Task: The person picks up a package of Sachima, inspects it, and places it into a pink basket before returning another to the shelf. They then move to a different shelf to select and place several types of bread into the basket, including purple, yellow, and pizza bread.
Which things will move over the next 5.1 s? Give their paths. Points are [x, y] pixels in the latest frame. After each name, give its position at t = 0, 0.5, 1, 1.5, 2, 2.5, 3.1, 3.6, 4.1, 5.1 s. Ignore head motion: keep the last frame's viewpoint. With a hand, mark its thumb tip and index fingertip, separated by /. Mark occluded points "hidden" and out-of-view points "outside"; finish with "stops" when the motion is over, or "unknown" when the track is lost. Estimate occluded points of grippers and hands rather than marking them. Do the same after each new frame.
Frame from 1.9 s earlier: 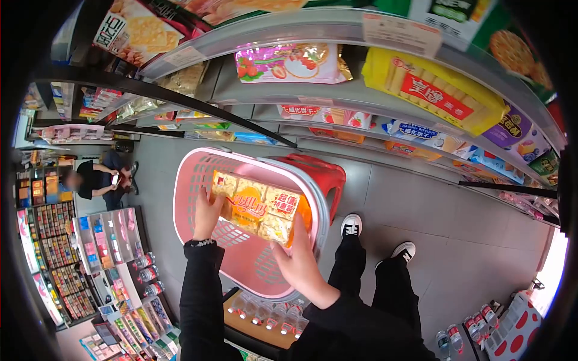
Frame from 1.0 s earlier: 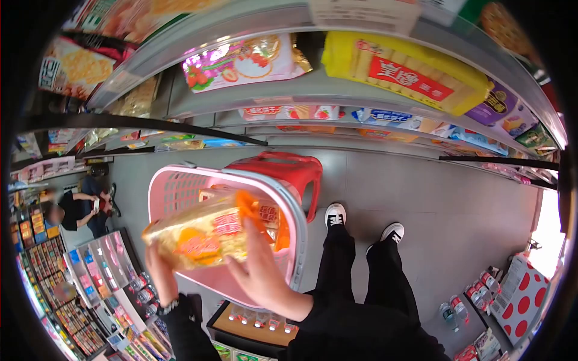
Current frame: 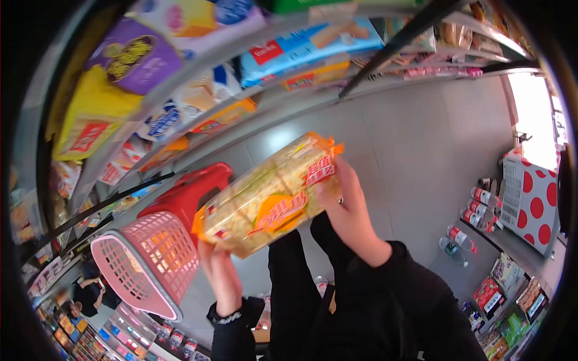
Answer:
orange-trimmed Sachima package: [269, 196] [307, 152] [291, 106] [290, 104] [296, 105] stops
orange-trimmed Sachima package: [164, 253] [164, 253] [164, 253] [164, 253] [164, 253] [164, 253] [164, 253] [155, 250] [154, 251] [88, 277]
left hand: [219, 244]/[212, 222] [276, 165]/[275, 156] [267, 125]/[265, 114] [267, 120]/[264, 112] [267, 130]/[264, 129] [265, 222]/[268, 215] [156, 301]/[154, 290] [127, 261]/[125, 256] [130, 251]/[133, 250] [89, 319]/[93, 298]
right hand: [317, 189]/[335, 160] [341, 135]/[346, 141] [320, 100]/[323, 93] [317, 109]/[318, 97] [312, 121]/[315, 115] [278, 235]/[276, 230] [199, 303]/[192, 293] [141, 287]/[148, 266] [150, 254]/[159, 243] [120, 296]/[98, 258]

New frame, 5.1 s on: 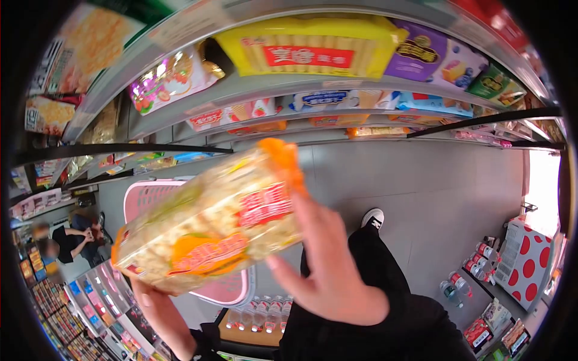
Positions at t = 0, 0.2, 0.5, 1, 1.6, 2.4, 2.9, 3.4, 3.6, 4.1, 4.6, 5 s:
orange-trimmed Sachima package: [210, 221] [343, 205] [370, 200] [329, 169] [312, 139] [308, 130] [307, 136] hidden hidden hidden hidden hidden
left hand: [136, 292]/[137, 257] [268, 277]/[234, 238] [332, 213]/[322, 195] [303, 175]/[304, 174] [278, 137]/[279, 139] [280, 137]/[277, 134] [331, 196]/[330, 193] [306, 241]/[310, 227] [238, 277]/[244, 269] [175, 223]/[171, 216] [184, 204]/[181, 205] [186, 203]/[188, 207]
right hand: [278, 258]/[296, 193] [399, 225]/[421, 183] [397, 211]/[409, 191] [345, 172]/[351, 162] [326, 139]/[328, 133] [316, 136]/[321, 128] [350, 211]/[348, 207] [336, 234]/[332, 223] [269, 279]/[257, 263] [182, 260]/[182, 246] [230, 212]/[246, 213] [236, 219]/[244, 219]

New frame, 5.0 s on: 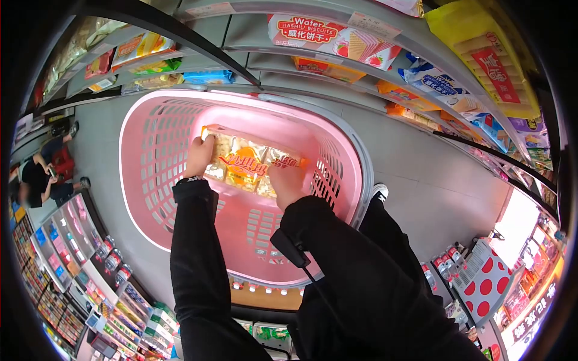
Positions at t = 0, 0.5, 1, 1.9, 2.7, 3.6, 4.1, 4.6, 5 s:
orange-trimmed Sachima package: [250, 164] [189, 190] [378, 235] [438, 324] [456, 200] [364, 107] [353, 90] [350, 91] [346, 86]
left hand: [210, 135]/[207, 141] [126, 211]/[121, 191] [274, 356]/[205, 346] unknown
right hand: [273, 168]/[280, 169] [234, 199]/[245, 174] [427, 277]/[435, 220] [459, 324]/[474, 266] [471, 231]/[477, 216] [380, 125]/[386, 119] [372, 106]/[378, 99] [371, 112]/[381, 100] [368, 110]/[373, 96]

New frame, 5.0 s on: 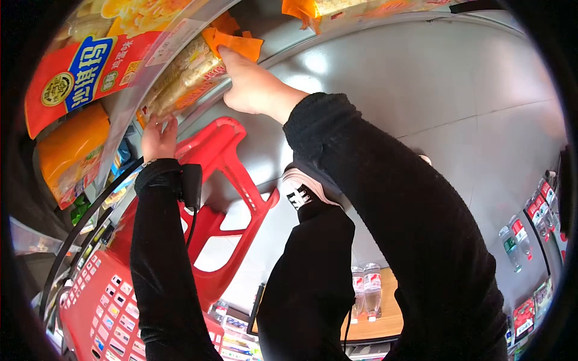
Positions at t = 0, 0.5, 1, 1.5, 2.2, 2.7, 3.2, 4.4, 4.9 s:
orange-trimmed Sachima package: [194, 74] [190, 89] [190, 89] [190, 89] [190, 89] [190, 89] [190, 89] [190, 89] hidden
pink shopping basket: [104, 311] [104, 311] [104, 311] [104, 311] [140, 339] [142, 337] outside hidden hidden
red plastic stool: [208, 208] [208, 208] [208, 208] [208, 208] [193, 187] [198, 194] hidden hidden hidden
left hand: [153, 113]/[157, 109] [159, 127]/[165, 127] outside outside outside outside outside unknown
right hand: [231, 87]/[226, 46] [245, 117]/[255, 61] [384, 303]/[384, 272] outside [199, 277]/[203, 259] [188, 282]/[185, 276] [291, 305]/[275, 282] unknown

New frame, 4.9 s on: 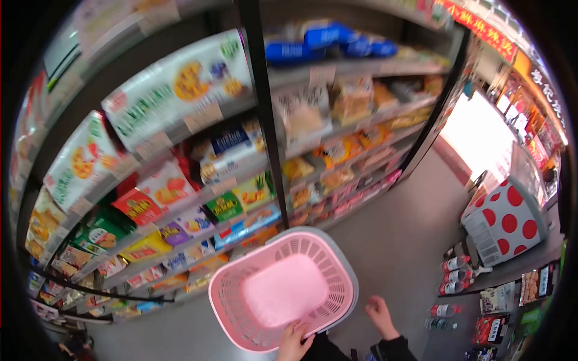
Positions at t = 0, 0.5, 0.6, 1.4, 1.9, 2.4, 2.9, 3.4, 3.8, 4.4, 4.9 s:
blue and white bread packet: hidden [318, 31] [318, 31] [318, 31] [318, 31] [318, 31] [318, 31] [326, 17] [359, 27] [337, 254] [297, 279]
left hand: [310, 337]/[305, 327] outside outside [407, 348]/[404, 337] [386, 313]/[380, 301] [366, 252]/[357, 239] [345, 62]/[325, 47] [332, 29]/[333, 38] [369, 43]/[347, 52] [349, 276]/[336, 266] [301, 282]/[295, 282]
right hand: [365, 308]/[369, 299] outside outside [458, 332]/[454, 318] [451, 291]/[444, 276] [425, 216]/[410, 203] [349, 40]/[335, 18] [349, 27]/[332, 10] [408, 74]/[398, 47] [354, 261]/[335, 253] [297, 282]/[302, 281]

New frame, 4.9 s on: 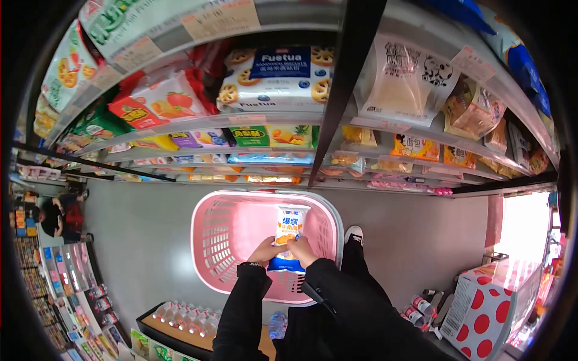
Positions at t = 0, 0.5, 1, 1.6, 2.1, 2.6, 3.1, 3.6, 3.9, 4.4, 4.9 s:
blue and white bread packet: [289, 238] [294, 229] [326, 278] [326, 278] [326, 278] [326, 278] hidden hidden hidden hidden hidden
blue and white bread packet: [452, 11] [452, 11] [452, 11] hidden [444, 262] [286, 260] [300, 235] [399, 338] stops
blue and white bread packet: [510, 59] [510, 59] [510, 59] [510, 59] [510, 59] [510, 59] [510, 59] [510, 59] [502, 35] [518, 74] [453, 205]
left hand: [289, 247]/[286, 240] [295, 248]/[294, 241] [400, 204]/[396, 165] unknown

